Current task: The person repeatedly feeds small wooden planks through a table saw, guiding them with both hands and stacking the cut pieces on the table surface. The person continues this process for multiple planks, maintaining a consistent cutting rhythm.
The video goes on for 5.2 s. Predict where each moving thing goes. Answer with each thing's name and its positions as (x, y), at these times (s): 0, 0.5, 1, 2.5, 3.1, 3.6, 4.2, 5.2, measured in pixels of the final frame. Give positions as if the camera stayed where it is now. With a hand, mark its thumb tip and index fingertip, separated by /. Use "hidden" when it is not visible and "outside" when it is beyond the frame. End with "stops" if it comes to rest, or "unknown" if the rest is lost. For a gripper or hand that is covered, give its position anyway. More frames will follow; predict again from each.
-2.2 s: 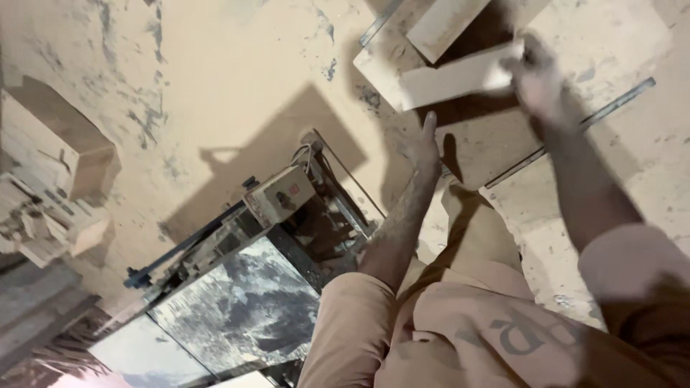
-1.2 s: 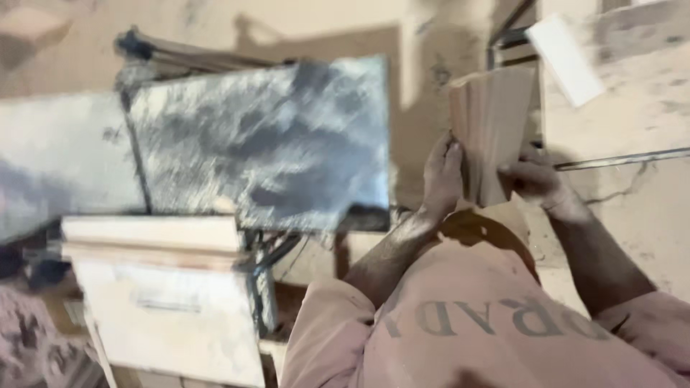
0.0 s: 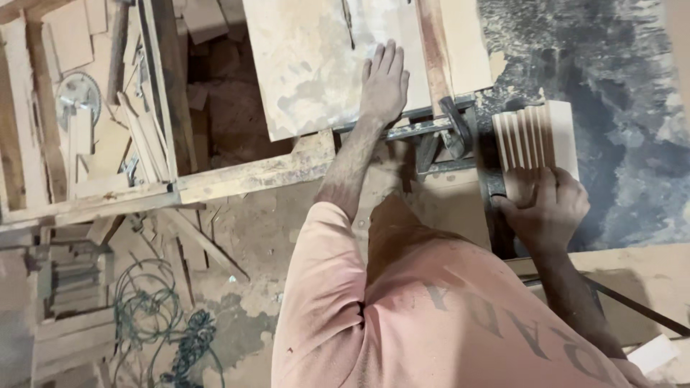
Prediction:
stack of small wooden planks: (535, 149) (537, 169) (549, 158) (571, 164) (568, 167) (575, 193) (546, 139) (542, 156)
small wooden plank: (410, 59) outside hidden hidden hidden hidden hidden hidden
small wooden plank: hidden hidden hidden (387, 94) (409, 67) hidden hidden hidden
left hand: (407, 69)/(399, 42) outside unknown
right hand: (500, 198)/(542, 172) (510, 217)/(555, 183) (543, 201)/(587, 168) (555, 203)/(562, 177) (553, 218)/(582, 197) (553, 243)/(586, 224) (539, 199)/(539, 175) (534, 207)/(548, 187)

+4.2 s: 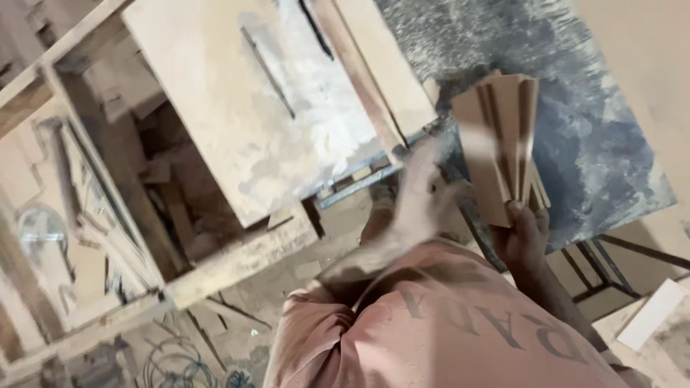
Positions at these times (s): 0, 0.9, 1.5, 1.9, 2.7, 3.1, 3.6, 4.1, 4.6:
stack of small wooden planks: (500, 145) (504, 150) (509, 153) (498, 149) (494, 154) (502, 166) (504, 142) (466, 157) (483, 162)
small wooden plank: hidden hidden hidden hidden (353, 122) (328, 60) hidden hidden hidden
small wooden plank: hidden hidden hidden hidden hidden hidden hidden (446, 179) (357, 124)
left hand: (458, 176)/(435, 125) (351, 115)/(336, 89) unknown
right hand: (512, 205)/(505, 181) (512, 200)/(519, 179) (510, 197)/(516, 178) (509, 189)/(513, 158) (498, 211)/(514, 184) (500, 215)/(515, 202) (507, 184)/(515, 163) (486, 206)/(472, 187) (507, 210)/(506, 185)

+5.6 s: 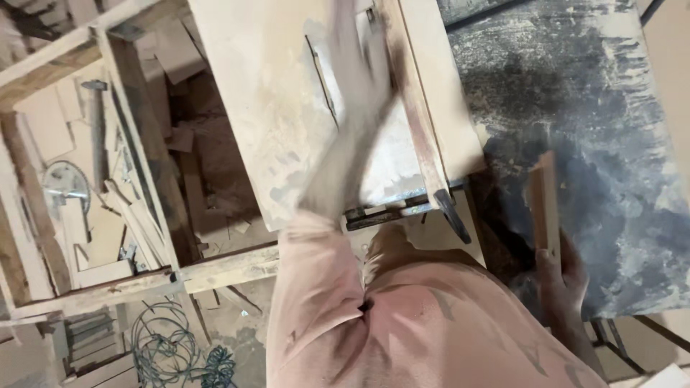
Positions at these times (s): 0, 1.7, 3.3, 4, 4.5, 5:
stack of small wooden planks: (544, 213) (542, 208) (551, 206) (505, 198) (520, 218) (512, 171)
small wooden plank: hidden hidden hidden (401, 152) (381, 95) (354, 19)
right hand: (540, 250)/(555, 226) (537, 243)/(553, 224) (550, 248)/(567, 237) (518, 242)/(530, 228) (519, 270)/(534, 248) (499, 227)/(520, 206)

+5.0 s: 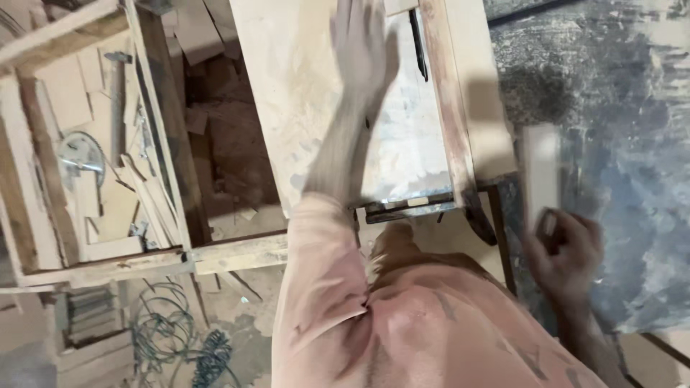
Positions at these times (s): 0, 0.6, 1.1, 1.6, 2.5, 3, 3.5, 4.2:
stack of small wooden planks: hidden hidden hidden hidden outside outside outside (614, 245)
small wooden plank: hidden (429, 138) (403, 52) hidden hidden hidden hidden hidden
left hand: (386, 50)/(371, 30) (426, 153)/(417, 126) (407, 47)/(399, 29) outside outside unknown
right hand: (523, 234)/(547, 214) (474, 201)/(489, 184) (561, 248)/(572, 242) (576, 352)/(590, 358) outside unknown

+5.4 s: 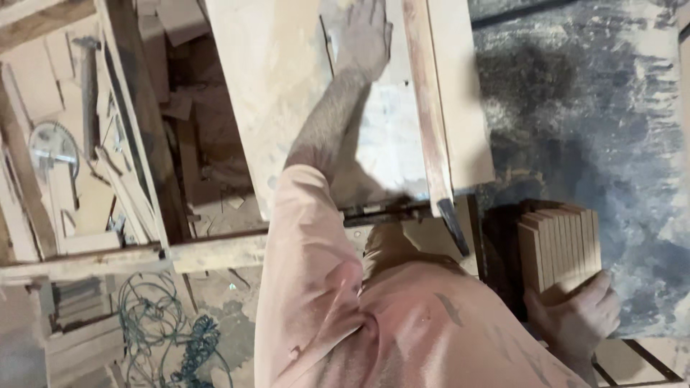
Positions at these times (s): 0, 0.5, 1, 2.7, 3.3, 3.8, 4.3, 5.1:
stack of small wooden planks: (561, 250) (568, 243) (569, 230) (570, 228) (547, 203) (560, 203) (570, 225) (565, 203)
small wooden plank: (390, 38) outside hidden hidden hidden hidden hidden hidden
small wooden plank: hidden hidden hidden hidden (512, 215) (398, 153) (395, 72) outside
left hand: (393, 21)/outside (501, 131)/(501, 89) (533, 223)/(535, 200) unknown
right hand: (529, 287)/(607, 274) (530, 273)/(604, 264) (519, 265)/(600, 237) (531, 261)/(599, 247) (497, 241)/(564, 209) (521, 239)/(585, 210) (532, 256)/(589, 237) (527, 243)/(592, 215)

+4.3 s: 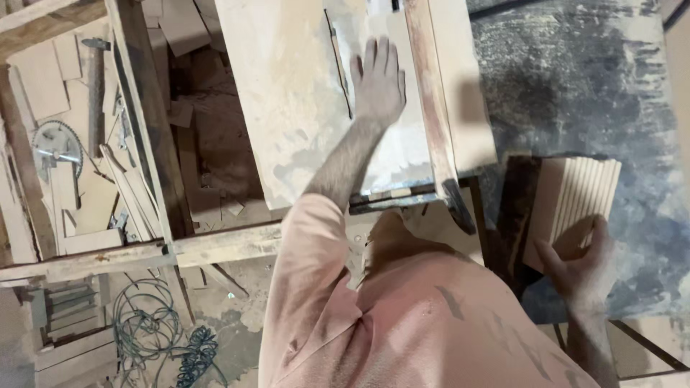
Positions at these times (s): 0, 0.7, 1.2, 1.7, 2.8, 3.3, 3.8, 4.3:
stack of small wooden planks: (574, 210) (567, 188) (561, 168) (556, 175) (555, 195) (557, 221) (593, 246) (568, 228)
small wooden plank: (397, 65) outside outside hidden hidden hidden hidden hidden
small wooden plank: hidden hidden (521, 189) (412, 142) outside stops
small wooden plank: hidden hidden hidden hidden hidden hidden (534, 240) (522, 211)
left hand: (402, 72)/(389, 44) (556, 165)/(544, 118) (527, 201)/(536, 175) (405, 145)/(392, 119) outside (550, 254)/(532, 186) (547, 257)/(544, 193) (535, 222)/(521, 182)
right hand: (537, 244)/(593, 222) (532, 229)/(595, 198) (531, 209)/(581, 173) (532, 218)/(581, 185) (525, 236)/(568, 219) (521, 278)/(559, 258) (556, 312)/(602, 259) (553, 271)/(592, 241)

